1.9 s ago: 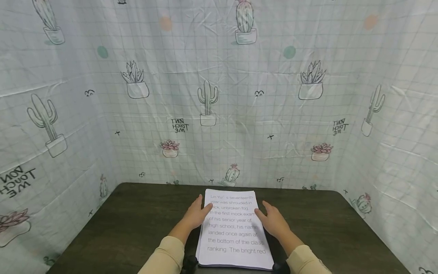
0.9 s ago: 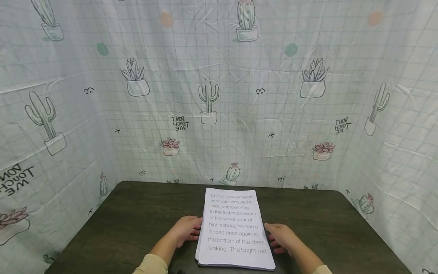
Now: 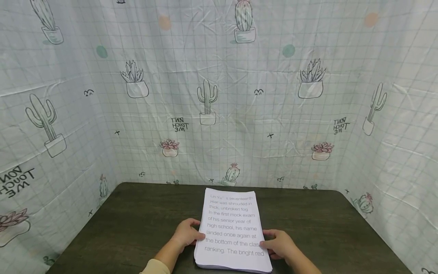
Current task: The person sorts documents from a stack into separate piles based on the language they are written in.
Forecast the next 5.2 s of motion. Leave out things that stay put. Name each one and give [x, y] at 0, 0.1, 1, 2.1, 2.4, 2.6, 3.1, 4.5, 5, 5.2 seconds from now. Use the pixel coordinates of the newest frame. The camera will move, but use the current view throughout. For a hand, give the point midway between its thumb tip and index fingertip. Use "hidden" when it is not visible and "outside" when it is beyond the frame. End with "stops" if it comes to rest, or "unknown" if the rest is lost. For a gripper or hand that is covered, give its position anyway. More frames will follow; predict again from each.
white sheet with English text: [232, 224] [232, 223] [231, 218] [264, 203] [275, 206] [281, 207] [294, 214] [303, 223] stops
left hand: [211, 229] [210, 229] [210, 224] [242, 215] [253, 216] [259, 218] [271, 222] [284, 230] stops
right hand: [268, 238] [268, 237] [268, 234] [304, 223] [316, 227] [322, 229] [336, 233] unknown

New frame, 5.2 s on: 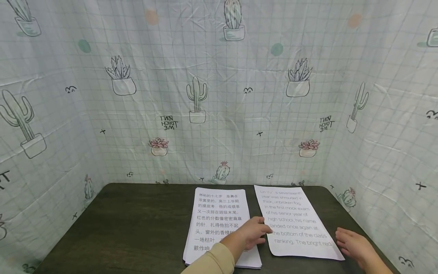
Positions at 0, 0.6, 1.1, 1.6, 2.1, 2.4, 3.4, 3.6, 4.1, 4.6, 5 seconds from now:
white sheet with Chinese text: [222, 223] [222, 223] [222, 223] [222, 223] [222, 223] [222, 223] [222, 223] [222, 222] [221, 223] [218, 219] [222, 212]
left hand: [275, 224] [249, 210] [230, 205] [204, 205] [195, 212] [195, 217] [200, 231] [200, 232] [199, 231] [197, 226] [201, 222]
right hand: [341, 231] [321, 220] [300, 214] [283, 213] [267, 218] [262, 223] [259, 234] [259, 235] [259, 236] [260, 235] [259, 231]

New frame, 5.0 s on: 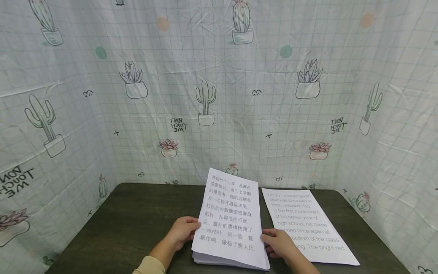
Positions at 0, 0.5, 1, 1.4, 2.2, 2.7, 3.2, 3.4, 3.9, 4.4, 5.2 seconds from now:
white sheet with Chinese text: [230, 213] [226, 207] [214, 201] [198, 201] [174, 204] [165, 207] [162, 212] [162, 217] stops
left hand: [209, 223] [206, 219] [193, 215] [177, 214] [153, 217] [142, 219] [138, 221] [137, 222] [137, 219] [148, 216] [184, 215]
right hand: [268, 233] [265, 225] [253, 218] [236, 216] [211, 219] [200, 222] [195, 225] [194, 226] [193, 226] [200, 222] [221, 222]

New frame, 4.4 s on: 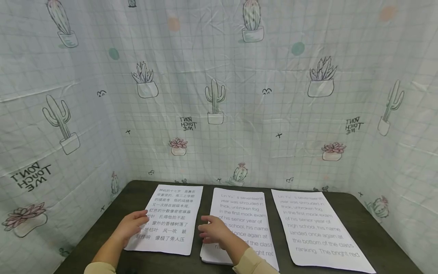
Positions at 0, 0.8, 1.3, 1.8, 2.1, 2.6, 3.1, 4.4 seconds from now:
white sheet with English text: [239, 225] [239, 225] [239, 225] [239, 225] [239, 225] [239, 224] [239, 225] [240, 208]
left hand: [157, 213] [193, 214] [209, 216] [214, 217] [214, 220] [217, 228] [216, 230] [220, 220]
right hand: [208, 221] [229, 222] [257, 221] [278, 225] [280, 230] [278, 235] [277, 237] [278, 229]

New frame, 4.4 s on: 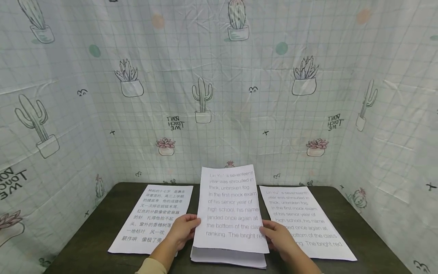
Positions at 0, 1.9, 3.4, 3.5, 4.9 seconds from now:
white sheet with English text: [229, 206] [291, 211] [298, 222] stops
left hand: [210, 219] [269, 220] [279, 225] [278, 225] [216, 210]

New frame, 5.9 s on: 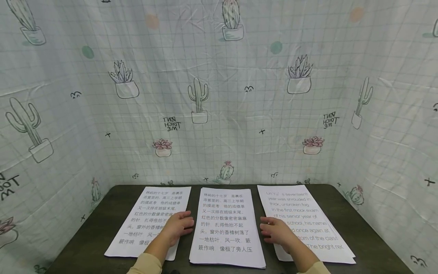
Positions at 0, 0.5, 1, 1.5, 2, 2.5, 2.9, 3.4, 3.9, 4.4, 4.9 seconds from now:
white sheet with Chinese text: [227, 223] [227, 223] [227, 224] [227, 223] [226, 219] [228, 210] [223, 205] [202, 204] [185, 205] [169, 204] [161, 206]
left hand: [200, 216] [201, 223] [207, 229] [205, 228] [206, 223] [207, 216] [201, 215] [180, 215] [162, 216] [146, 217] [137, 218]
right hand: [267, 221] [266, 228] [264, 231] [264, 232] [264, 232] [264, 225] [261, 217] [241, 215] [223, 216] [206, 217] [197, 219]

